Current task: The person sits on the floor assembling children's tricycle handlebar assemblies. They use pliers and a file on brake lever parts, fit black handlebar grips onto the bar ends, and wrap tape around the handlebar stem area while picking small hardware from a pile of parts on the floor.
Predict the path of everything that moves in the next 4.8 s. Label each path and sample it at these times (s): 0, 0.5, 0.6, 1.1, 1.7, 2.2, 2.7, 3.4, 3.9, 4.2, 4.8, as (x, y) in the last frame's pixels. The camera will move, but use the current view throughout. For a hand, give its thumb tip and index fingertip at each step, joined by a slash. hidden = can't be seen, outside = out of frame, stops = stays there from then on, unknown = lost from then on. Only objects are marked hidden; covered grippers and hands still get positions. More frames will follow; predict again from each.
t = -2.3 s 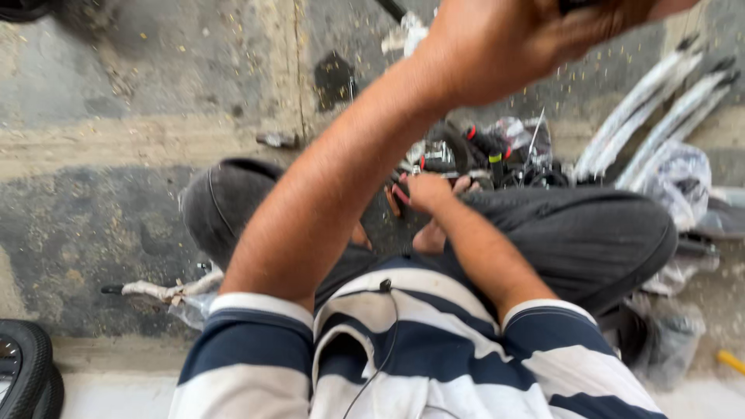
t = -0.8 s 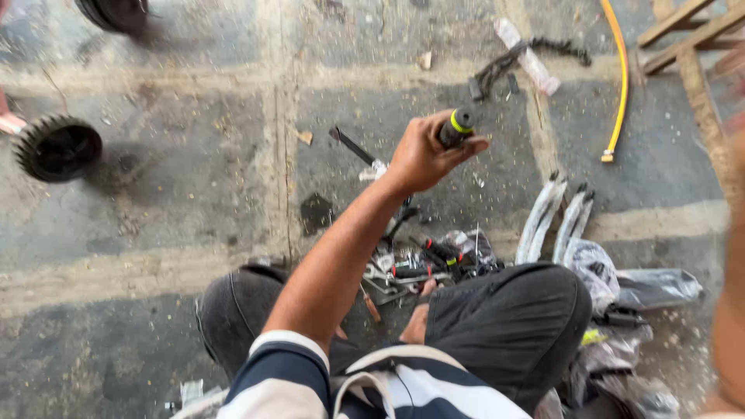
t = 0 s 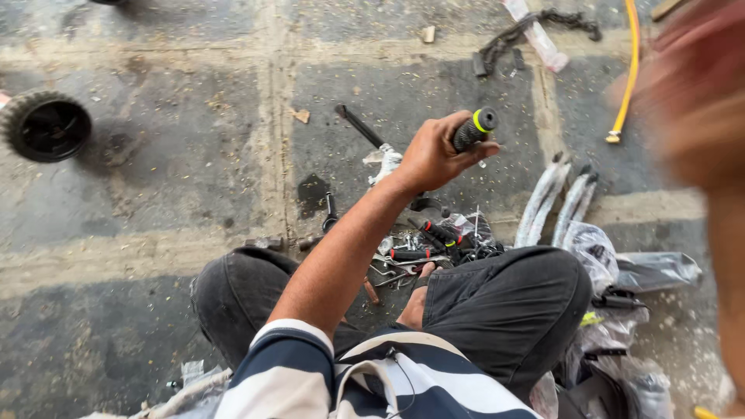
partly wrapped black handlebar: (398, 166) (393, 167) (392, 169) (393, 170) (390, 171) (384, 172) (378, 173) (360, 195) (361, 224) (354, 211) (382, 224)
red-handled pliers: (698, 52) (695, 108) (695, 118) (495, 145) (684, 75) (482, 140) (578, 97) (427, 200) (404, 260) stops
left hand: (496, 154)/(481, 137) (487, 162)/(469, 142) (485, 165)/(467, 147) (481, 175)/(468, 151) (472, 176)/(454, 160) (457, 179)/(445, 159) (448, 176)/(435, 163) (329, 150)/(373, 131) (343, 150)/(320, 132) (322, 142)/(319, 126) (361, 148)/(362, 121)
right hand: (608, 112)/(615, 61) (657, 94)/(678, 44) (616, 101)/(638, 61) (552, 149)/(542, 116) (574, 121)/(579, 105) (523, 161)/(514, 129) (522, 130)/(541, 88) (418, 228)/(430, 205) (368, 248)/(386, 206) (368, 258)/(379, 237) (384, 254)/(426, 198)

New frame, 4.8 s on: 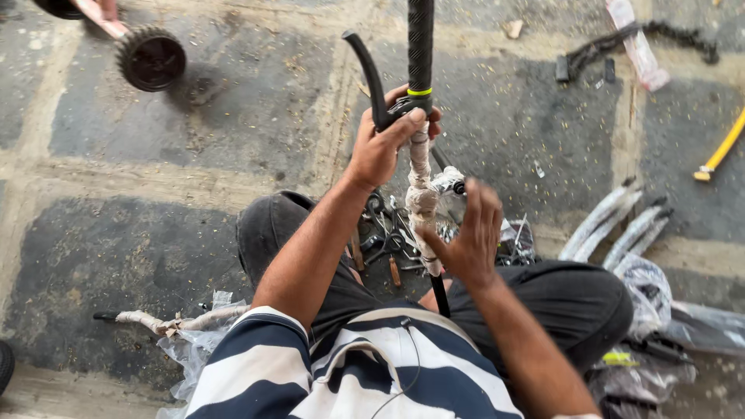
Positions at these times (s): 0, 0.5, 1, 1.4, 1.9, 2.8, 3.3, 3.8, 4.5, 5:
partly wrapped black handlebar: (421, 196) (427, 206) (435, 203) (477, 146) (414, 181) (414, 136) (434, 113) (430, 113) (458, 192) (459, 211)
black brake lever: hidden hidden hidden hidden hidden (370, 252) (382, 260) (465, 208) (586, 211) (581, 229)
left hand: (417, 116)/(425, 91) (439, 156)/(446, 117) (449, 144)/(471, 98) (425, 212)/(429, 155) (453, 163)/(449, 158) (446, 119)/(437, 124) (458, 103)/(450, 107) (455, 106)/(445, 104) (511, 226)/(517, 207) (518, 257)/(524, 243)
right hand: (416, 227)/(470, 181) (416, 217)/(430, 201) (418, 216)/(433, 200) (476, 125)/(474, 127) (414, 181)/(415, 183) (373, 261)/(364, 243) (372, 270)/(375, 259) (465, 222)/(468, 203) (570, 185)/(550, 211) (544, 209)/(535, 231)

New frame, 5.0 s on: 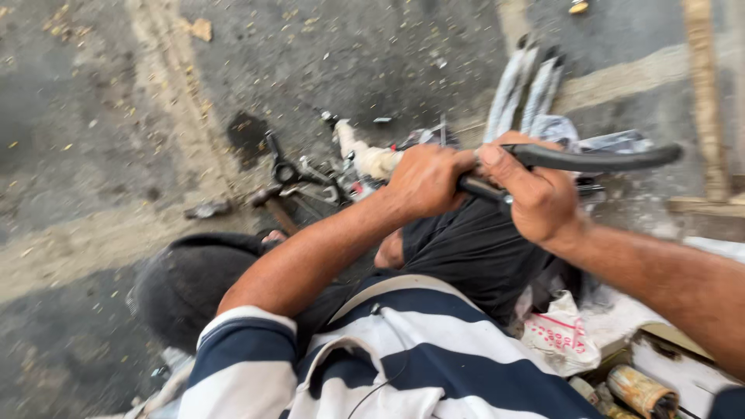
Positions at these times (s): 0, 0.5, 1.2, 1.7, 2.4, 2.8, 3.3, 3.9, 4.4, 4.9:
partly wrapped black handlebar: (390, 163) (366, 137) (375, 75) (367, 74) (385, 93) (388, 103) (387, 108) (377, 103) stops
red-handled pliers: (355, 186) (355, 186) (361, 181) (362, 188) (449, 15) outside outside (423, 68) (462, 59) (541, 30)
black brake lever: (536, 161) (473, 91) outside outside outside (355, 2) (363, 11) (337, 38) (329, 46) (329, 46)
left hand: (466, 189)/(468, 173) (457, 129)/(458, 104) (412, 25)/(383, 31) outside/(358, 4) (411, 14)/(389, 23) (416, 27)/(395, 39) (420, 35)/(402, 38) (389, 51)/(375, 59) (375, 58)/(363, 67) (381, 56)/(368, 72)
right hand: (492, 151)/(486, 173) (475, 89)/(463, 104) (371, 196)/(367, 165) (376, 208)/(371, 202) (494, 65)/outside outside outside (467, 87)/(436, 93) (476, 87)/(450, 94) (515, 117)/(483, 53)

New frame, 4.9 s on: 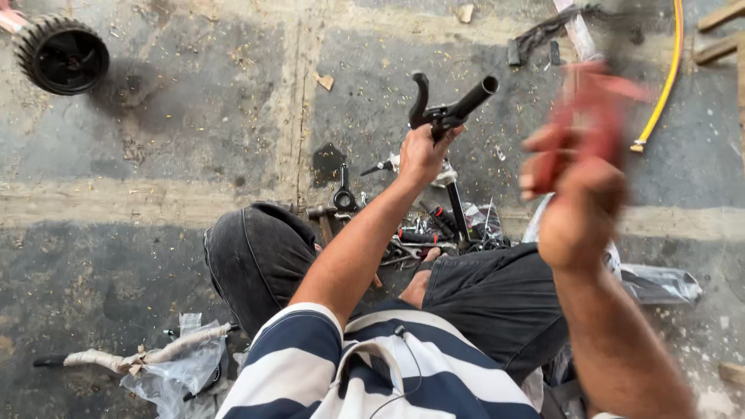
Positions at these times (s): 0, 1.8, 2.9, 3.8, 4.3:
partly wrapped black handlebar: (440, 166) hidden (416, 183) (418, 210) (417, 208)
red-handled pliers: (588, 105) (396, 239) (400, 209) stops
black brake lever: (421, 113) hidden (432, 150) (475, 192) (476, 195)
black grip with green rings: hidden (468, 241) (519, 238) (574, 265) (567, 268)
right hand: (560, 173)/(544, 129) (407, 224)/(420, 233) (496, 243)/(519, 209) (531, 267)/(558, 240) (519, 274)/(560, 274)

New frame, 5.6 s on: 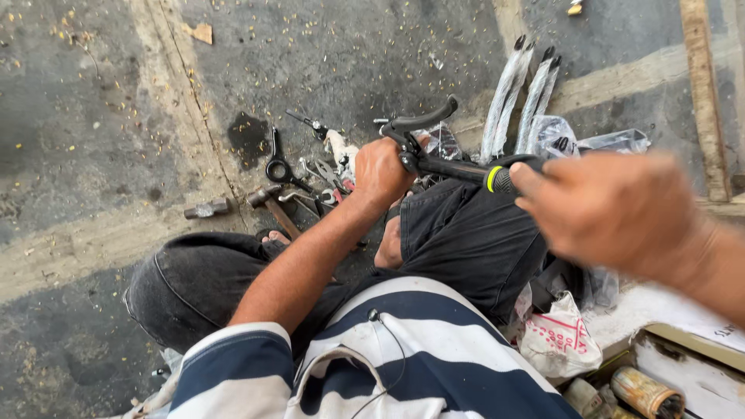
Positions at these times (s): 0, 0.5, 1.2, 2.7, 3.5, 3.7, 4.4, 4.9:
partly wrapped black handlebar: (361, 159) (359, 158) (349, 137) (325, 76) (307, 59) (316, 58) (329, 73) (331, 95)
red-handled pliers: (335, 184) (335, 184) (335, 184) (346, 200) (478, 40) outside outside outside
black brake lever: (405, 128) (397, 129) (386, 87) hidden outside outside outside outside
black grip with green rings: (536, 182) (521, 171) (519, 121) outside outside outside outside outside
left hand: (427, 147)/(413, 145) (422, 149)/(416, 144) (413, 117)/(385, 134) outside outside outside outside outside
right hand: (523, 196)/(511, 166) (520, 189)/(520, 171) (516, 117)/(503, 83) (347, 179)/(348, 176) (479, 103)/(476, 73) (545, 20)/outside outside outside

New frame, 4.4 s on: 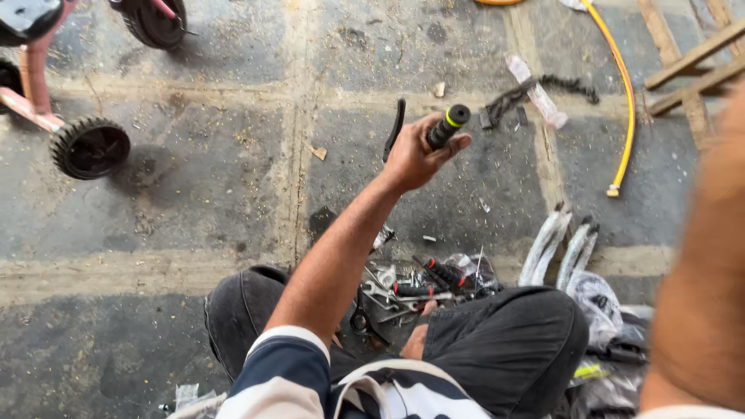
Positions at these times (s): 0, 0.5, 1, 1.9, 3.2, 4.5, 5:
partly wrapped black handlebar: (396, 192) (394, 206) (389, 210) (394, 214) (352, 189) (378, 200) (382, 200)
red-handled pliers: (618, 139) (670, 137) (561, 141) (486, 160) (464, 232) (608, 125) (459, 158)
black brake lever: (395, 130) (398, 135) (396, 137) (404, 141) (373, 150) (447, 172) (455, 173)
black grip with green rings: (447, 127) (450, 136) (447, 142) (444, 156) (327, 135) (423, 148) (432, 158)
left hand: (469, 142)/(457, 128) (467, 153)/(453, 140) (462, 160)/(444, 152) (460, 170)/(445, 158) (284, 114)/(337, 121) (449, 148)/(430, 146) (456, 160)/(447, 152)
right hand: (648, 89)/(713, 20) (617, 121)/(651, 77) (578, 136)/(592, 107) (539, 178)/(537, 141) (448, 254)/(466, 227) (548, 151)/(553, 117) (513, 154)/(507, 127)

